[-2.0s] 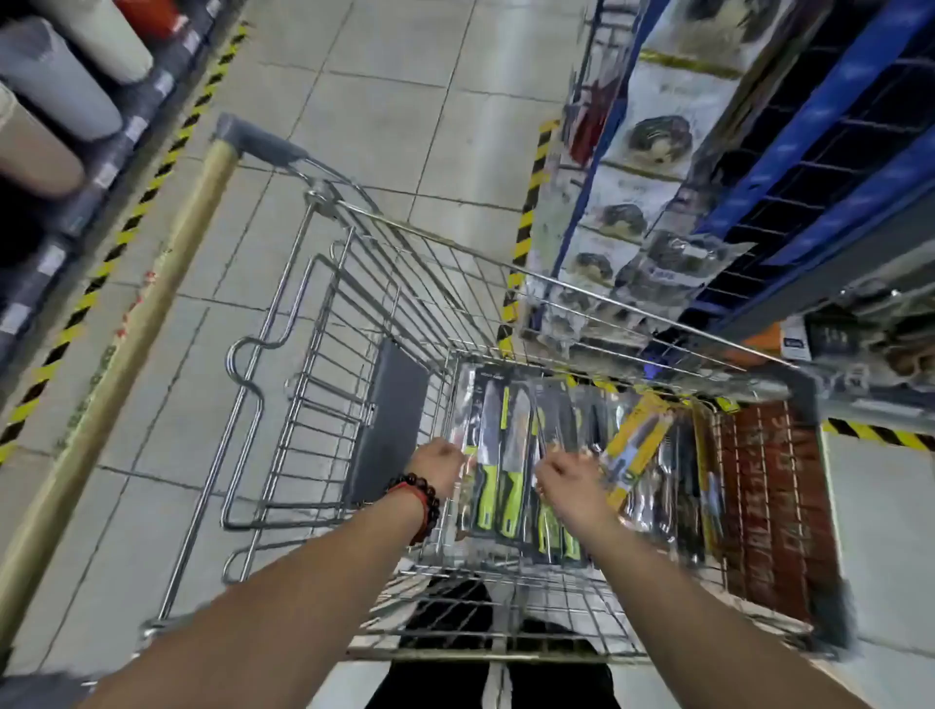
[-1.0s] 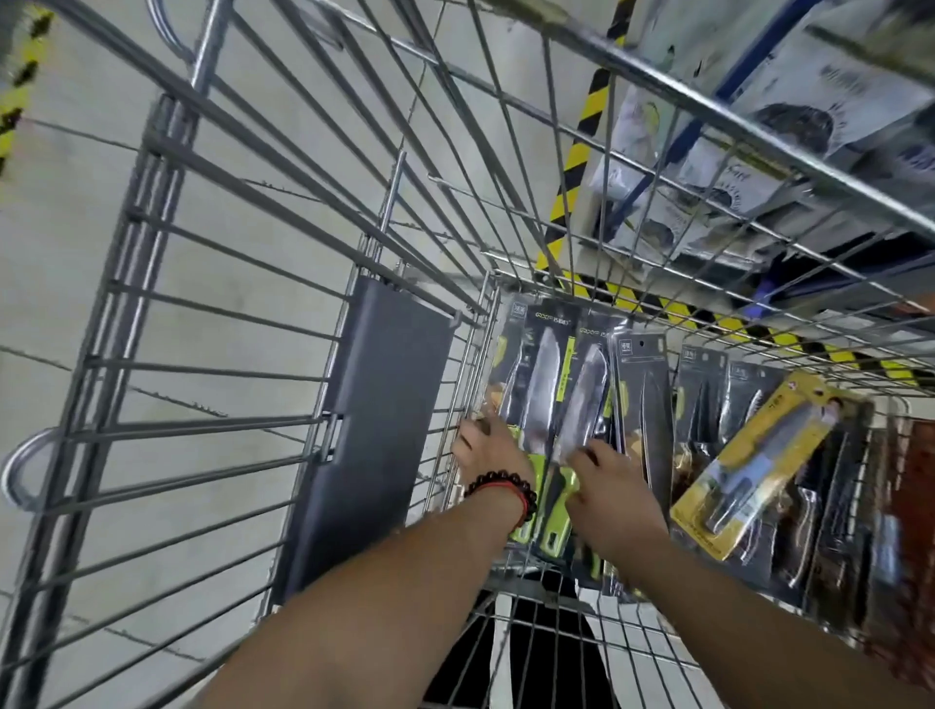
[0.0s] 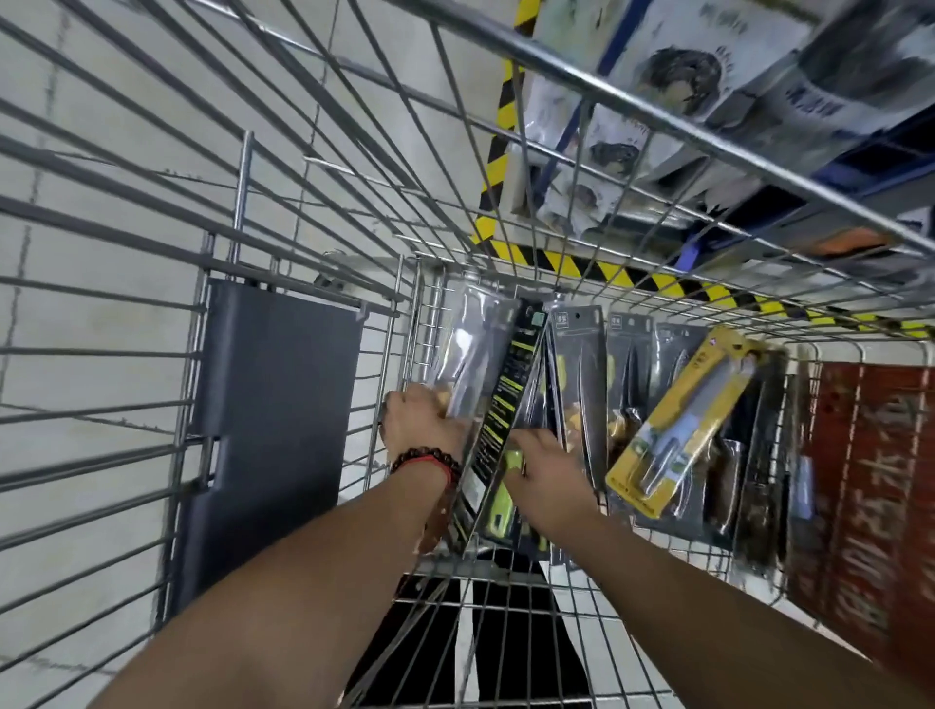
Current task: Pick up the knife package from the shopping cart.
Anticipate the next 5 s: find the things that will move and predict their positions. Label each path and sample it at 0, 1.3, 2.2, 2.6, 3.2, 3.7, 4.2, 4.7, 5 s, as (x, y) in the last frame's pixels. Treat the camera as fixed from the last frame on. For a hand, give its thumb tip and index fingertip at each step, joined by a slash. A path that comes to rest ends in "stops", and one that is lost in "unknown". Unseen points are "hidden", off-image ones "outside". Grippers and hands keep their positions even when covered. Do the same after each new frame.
wooden-handled chef knife package: (460, 387) (493, 465) (487, 451) (446, 463) (422, 470) (451, 426) (477, 410) (469, 414) (469, 414)
green-handled knife package: (500, 417) hidden hidden (507, 429) (501, 409) (557, 423) (562, 433) (539, 428) (541, 443)
left hand: (459, 419)/(431, 402) (498, 433)/(492, 439) (429, 393)/(453, 412) (450, 452)/(421, 422) (412, 455)/(405, 428) (448, 421)/(431, 398) (474, 429)/(501, 375) (532, 478)/(522, 444) (553, 456)/(517, 437)
right hand: (511, 466)/(508, 429) (627, 550)/(629, 534) (509, 615)/(511, 570) (523, 506)/(532, 545) (456, 451)/(453, 425) (535, 488)/(515, 431) (545, 475)/(555, 442) (546, 493)/(556, 417) (537, 507)/(559, 433)

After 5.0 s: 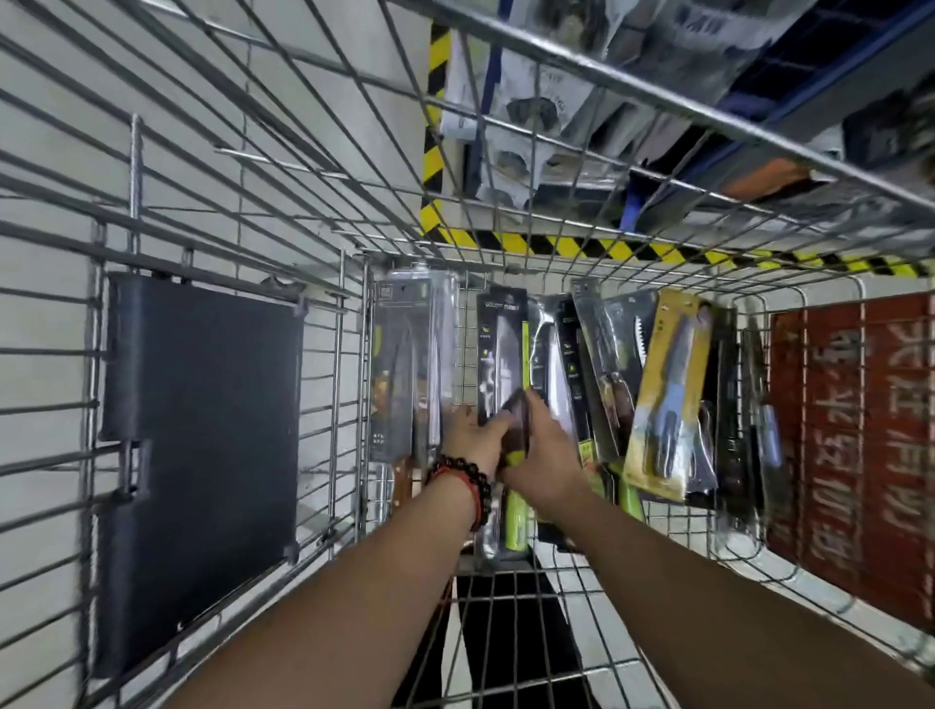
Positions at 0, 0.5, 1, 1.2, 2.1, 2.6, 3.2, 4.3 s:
green-handled knife package: (504, 409) (493, 438) (503, 441) (509, 435) (406, 434) (396, 384) hidden hidden
green-handled santoku knife package: hidden (586, 410) (596, 403) (595, 406) (507, 446) (439, 408) (419, 408) (438, 442)
green-handled knife package: hidden hidden hidden hidden (548, 407) (508, 389) (511, 375) (518, 395)
left hand: (508, 411)/(473, 402) (486, 426)/(464, 413) (496, 432)/(478, 427) (499, 425)/(477, 419) (402, 411)/(385, 395) (428, 358)/(407, 364) (399, 361)/(374, 361) (437, 409)/(387, 403)
right hand: (502, 468)/(514, 391) (542, 479)/(564, 419) (603, 461)/(622, 407) (587, 458)/(625, 406) (480, 474)/(527, 409) (401, 431)/(447, 381) (411, 431)/(429, 365) (507, 434)/(516, 408)

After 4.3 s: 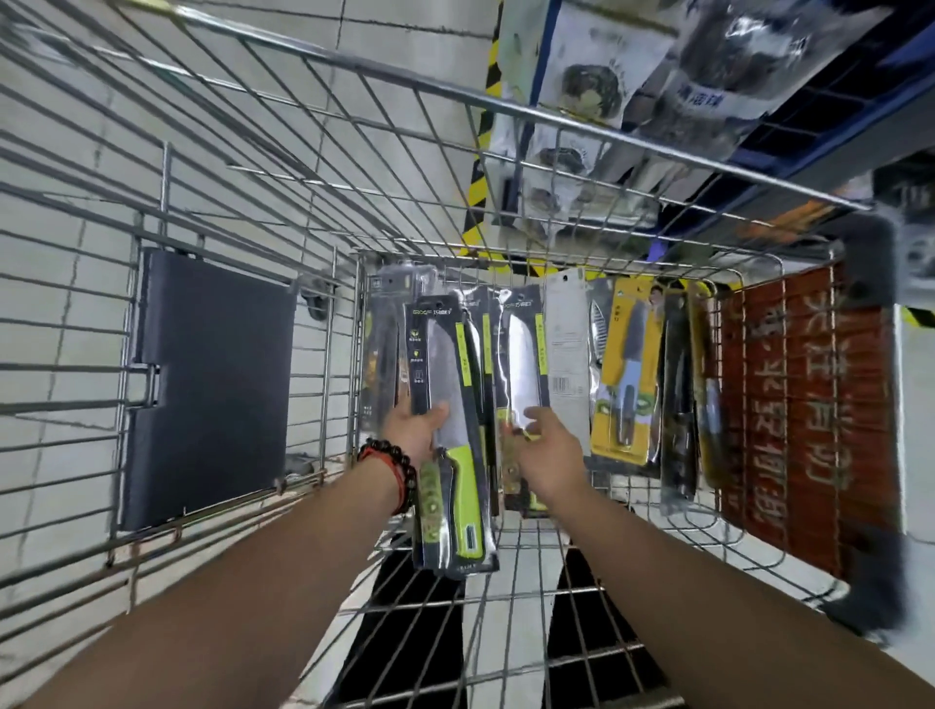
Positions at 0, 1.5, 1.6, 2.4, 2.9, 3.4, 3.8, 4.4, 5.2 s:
green-handled santoku knife package: (450, 431) (478, 397) (476, 401) (412, 403) (434, 397) hidden hidden hidden hidden
green-handled knife package: (479, 387) (479, 387) (479, 387) (472, 385) (498, 387) (486, 381) (468, 368) (456, 358) (456, 358)
yellow fruit knife packages: (630, 373) (630, 373) (630, 373) (630, 373) (630, 373) (630, 373) (630, 373) (630, 373) (566, 375)
small gray knife package: (567, 358) (567, 358) (567, 358) (567, 358) (567, 358) (567, 358) (567, 358) (564, 351) (513, 353)
left hand: (451, 402)/(412, 395) (478, 353)/(466, 377) (485, 384)/(477, 382) (423, 378)/(380, 372) (454, 371)/(400, 367) (475, 323)/(467, 352) (463, 372)/(443, 357) (529, 377)/(530, 354) (516, 375)/(494, 352)
right hand: (509, 430)/(521, 410) (472, 436)/(473, 389) (468, 431)/(473, 392) (457, 426)/(495, 391) (487, 414)/(508, 382) (474, 400)/(503, 358) (457, 408)/(486, 370) (561, 375)/(593, 335) (570, 399)/(619, 378)

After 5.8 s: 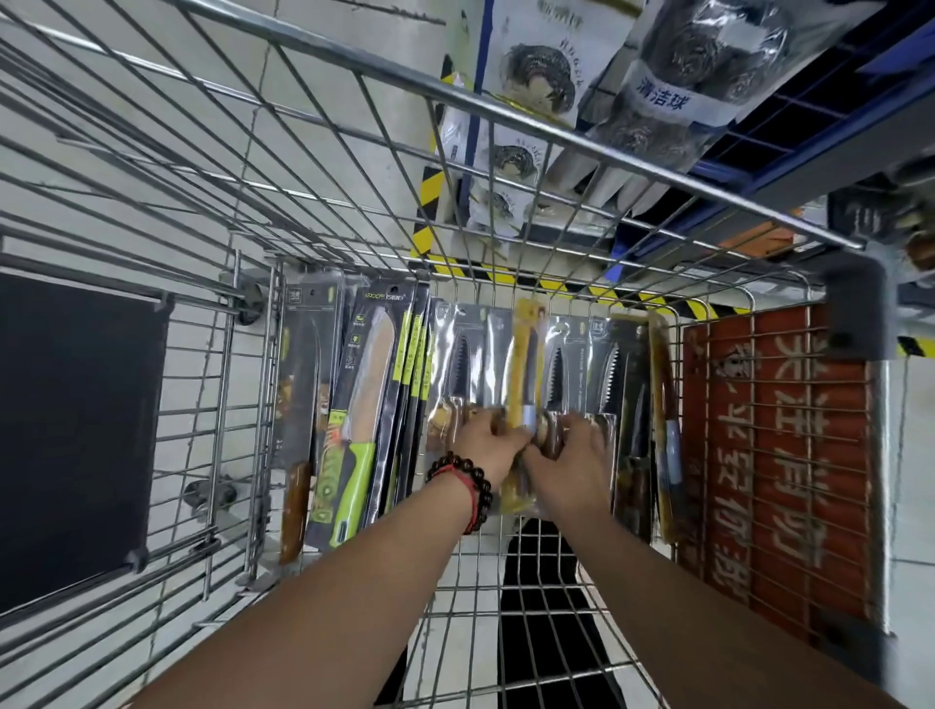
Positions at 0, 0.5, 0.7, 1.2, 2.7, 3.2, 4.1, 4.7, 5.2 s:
yellow fruit knife packages: (522, 402) (392, 392) (420, 409) (469, 428) (434, 401) (401, 413) (458, 420) (468, 433) (476, 442)
small gray knife package: (456, 387) (463, 386) (483, 394) (552, 422) (518, 401) (500, 376) hidden hidden hidden
serrated knife package: (558, 395) (558, 395) (522, 400) (589, 410) (559, 424) (544, 416) (544, 416) (603, 418) (573, 396)
left hand: (524, 427)/(518, 418) (380, 398)/(392, 403) (415, 395)/(407, 426) (489, 407)/(468, 415) (440, 381)/(433, 373) (405, 394)/(392, 379) (456, 395)/(436, 387) (474, 407)/(449, 400) (478, 422)/(457, 409)
right hand: (526, 441)/(563, 415) (426, 458)/(416, 394) (448, 463)/(442, 409) (541, 476)/(533, 445) (529, 454)/(526, 436) (488, 463)/(515, 385) (601, 455)/(640, 404) (549, 489)/(531, 405) (507, 452)/(553, 422)

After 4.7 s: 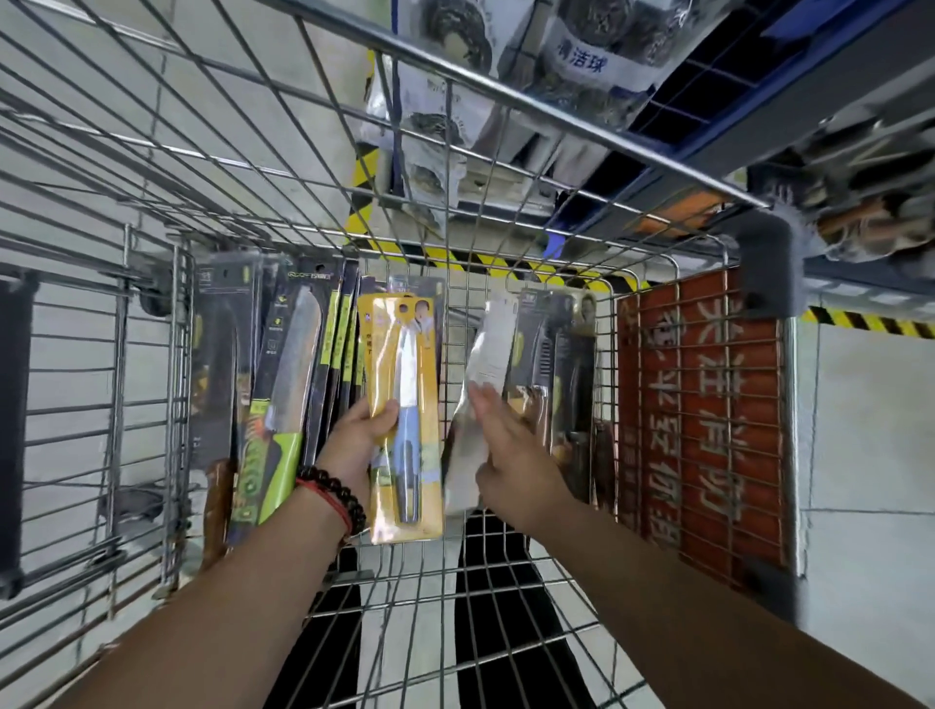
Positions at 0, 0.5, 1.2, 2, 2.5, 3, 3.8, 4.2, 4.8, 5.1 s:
yellow fruit knife packages: (403, 417) (413, 425) (398, 418) (407, 428) (408, 431) (411, 428) (420, 393) (505, 395) (436, 431) (405, 444)
yellow fruit knife packages: (589, 395) (589, 395) (589, 395) (562, 385) (562, 390) (561, 396) (685, 296) (497, 437) (434, 443) (398, 459)
serrated knife package: (529, 387) (503, 369) (483, 408) (483, 408) (483, 408) (483, 408) (483, 408) hidden hidden hidden
left hand: (403, 388)/(382, 383) (410, 403)/(391, 392) (394, 398)/(389, 381) (401, 406)/(391, 390) (400, 408)/(379, 394) (404, 404)/(381, 392) (415, 387)/(421, 373) (482, 363)/(505, 350) (442, 362)/(410, 350) (419, 392)/(400, 377)
right hand: (487, 468)/(464, 383) (443, 433)/(490, 400) (544, 403)/(558, 368) (531, 324)/(544, 323) (540, 328)/(531, 291) (551, 334)/(546, 312) (728, 234)/(767, 239) (539, 300)/(551, 297) (422, 447)/(446, 415) (385, 458)/(409, 397)

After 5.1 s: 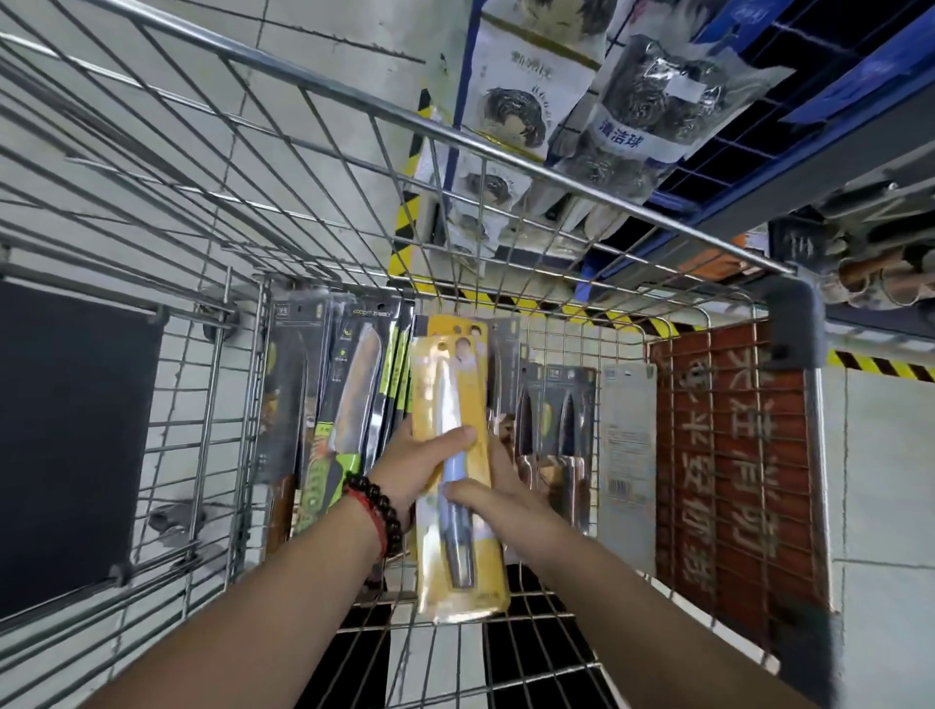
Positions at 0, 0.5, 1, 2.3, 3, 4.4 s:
yellow fruit knife packages: (456, 468) (413, 458) (402, 457) (474, 402) (476, 390) (476, 390)
yellow fruit knife packages: (457, 479) (416, 469) (402, 462) (493, 402) (529, 378) (529, 378)
serrated knife package: hidden (465, 398) (464, 395) (548, 422) (530, 432) (522, 434)
white-backed knife package: (628, 465) (628, 465) (628, 465) (640, 449) (638, 448) (607, 480)
left hand: (475, 420)/(452, 406) (433, 431)/(413, 410) (428, 428)/(407, 407) (489, 409)/(444, 355) (537, 443)/(528, 435) (525, 411)/(525, 422)
right hand: (445, 478)/(463, 425) (447, 466)/(442, 408) (443, 449)/(435, 393) (538, 494)/(521, 446) (566, 465)/(617, 449) (597, 428)/(609, 450)

